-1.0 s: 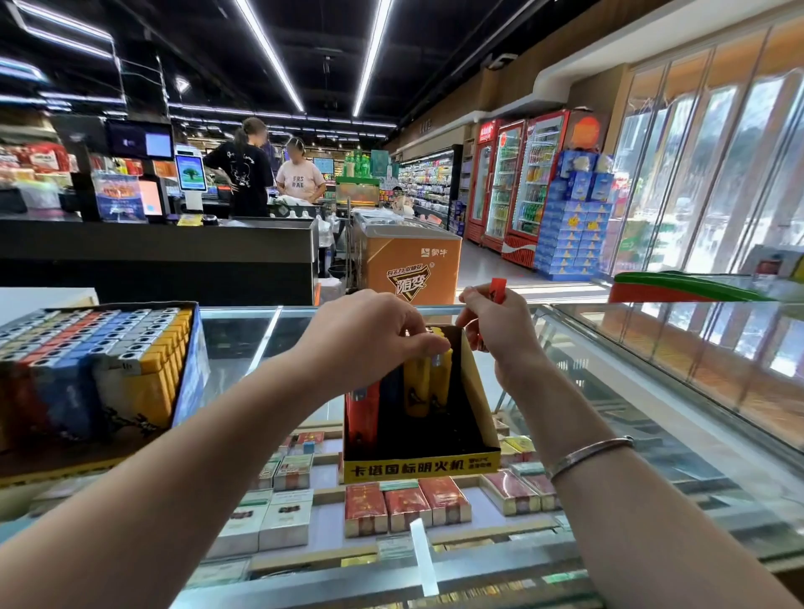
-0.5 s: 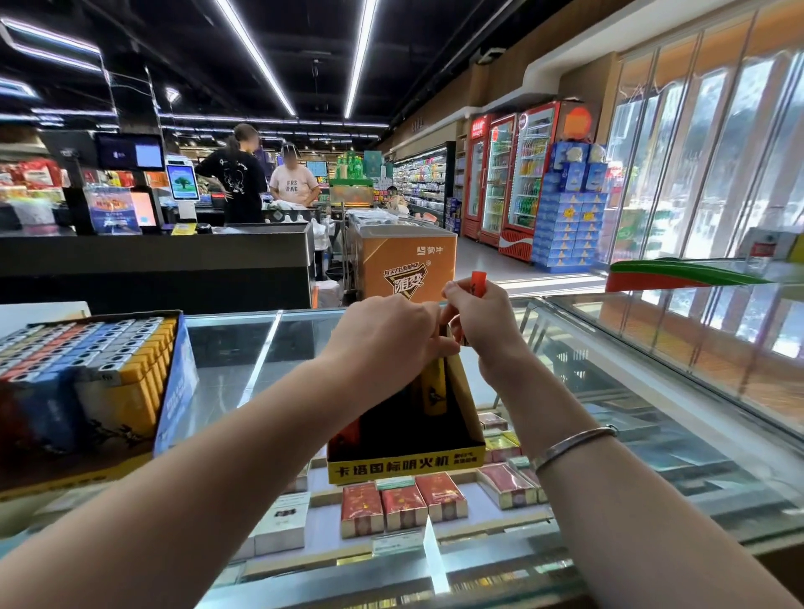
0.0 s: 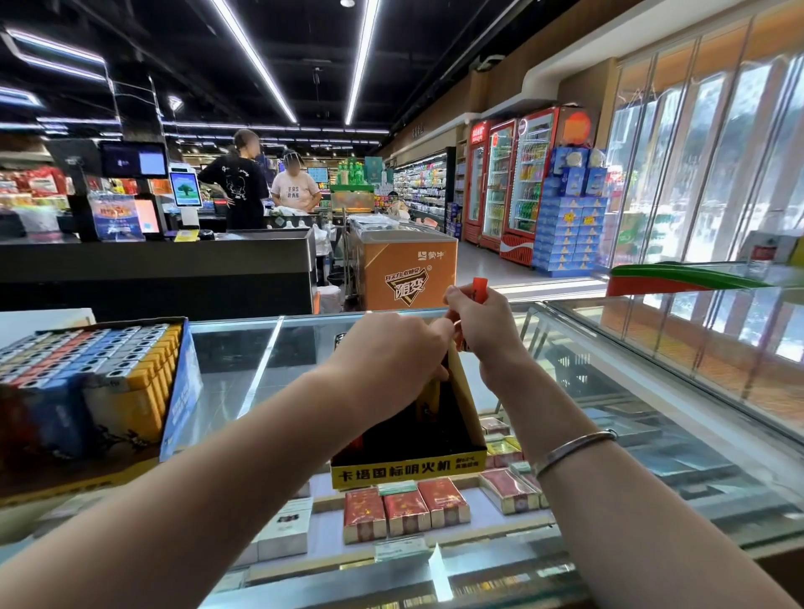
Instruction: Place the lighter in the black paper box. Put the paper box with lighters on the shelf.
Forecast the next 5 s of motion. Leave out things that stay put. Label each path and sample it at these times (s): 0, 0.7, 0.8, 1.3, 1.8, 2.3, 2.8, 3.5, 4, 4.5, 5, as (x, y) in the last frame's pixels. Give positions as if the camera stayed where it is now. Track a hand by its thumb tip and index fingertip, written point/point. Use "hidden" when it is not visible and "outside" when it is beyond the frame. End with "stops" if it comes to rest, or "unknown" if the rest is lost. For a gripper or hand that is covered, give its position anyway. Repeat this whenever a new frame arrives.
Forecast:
red lighter: (477, 299) (405, 299) (389, 300) (364, 373) (351, 423) (345, 423) outside stops
black and yellow paper box of lighters: (408, 414) (398, 408) (398, 408) (409, 403) (407, 402) (408, 403) (406, 402) (406, 390) (452, 357) (467, 358) (468, 363)
left hand: (452, 349)/(440, 319) (420, 326)/(406, 287) (396, 313)/(384, 288) (366, 349)/(378, 310) (363, 413)/(368, 386) (355, 397)/(359, 381) (364, 413)/(357, 387) (378, 362)/(386, 368) (428, 326)/(438, 331) (447, 315)/(462, 321) (458, 319)/(446, 326)
right hand: (452, 285)/(443, 307) (408, 288)/(415, 288) (404, 290)/(409, 296) (399, 327)/(400, 331) (399, 324)/(402, 330) (398, 324)/(401, 331) (402, 319)/(404, 329) (443, 375)/(427, 377) (491, 362)/(474, 349) (506, 367)/(495, 331) (515, 365)/(505, 344)

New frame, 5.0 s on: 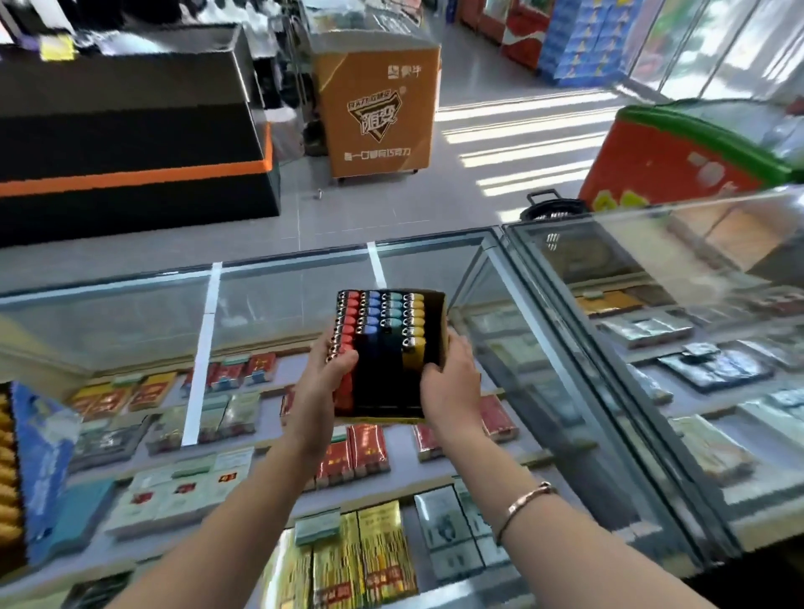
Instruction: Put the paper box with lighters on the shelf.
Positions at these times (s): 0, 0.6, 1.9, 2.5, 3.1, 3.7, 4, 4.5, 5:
black and yellow paper box of lighters: (387, 353) (536, 400) outside outside outside outside outside outside outside
left hand: (357, 356)/(358, 327) (503, 400)/(507, 355) outside outside outside outside outside outside outside
right hand: (433, 367)/(431, 330) (584, 427)/(605, 391) outside outside outside outside outside outside outside

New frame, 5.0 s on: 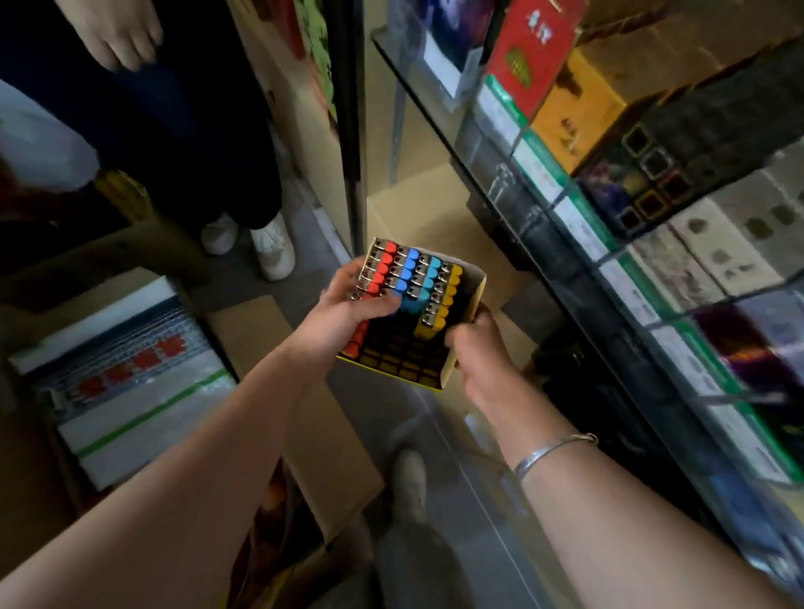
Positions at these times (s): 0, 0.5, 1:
black and yellow paper box of lighters: (410, 314) (422, 257) (419, 209)
left hand: (400, 302)/(384, 256) (397, 217)/(409, 229) (393, 231)/(381, 213)
right hand: (442, 331)/(439, 303) (461, 263)/(460, 268) (445, 226)/(460, 228)

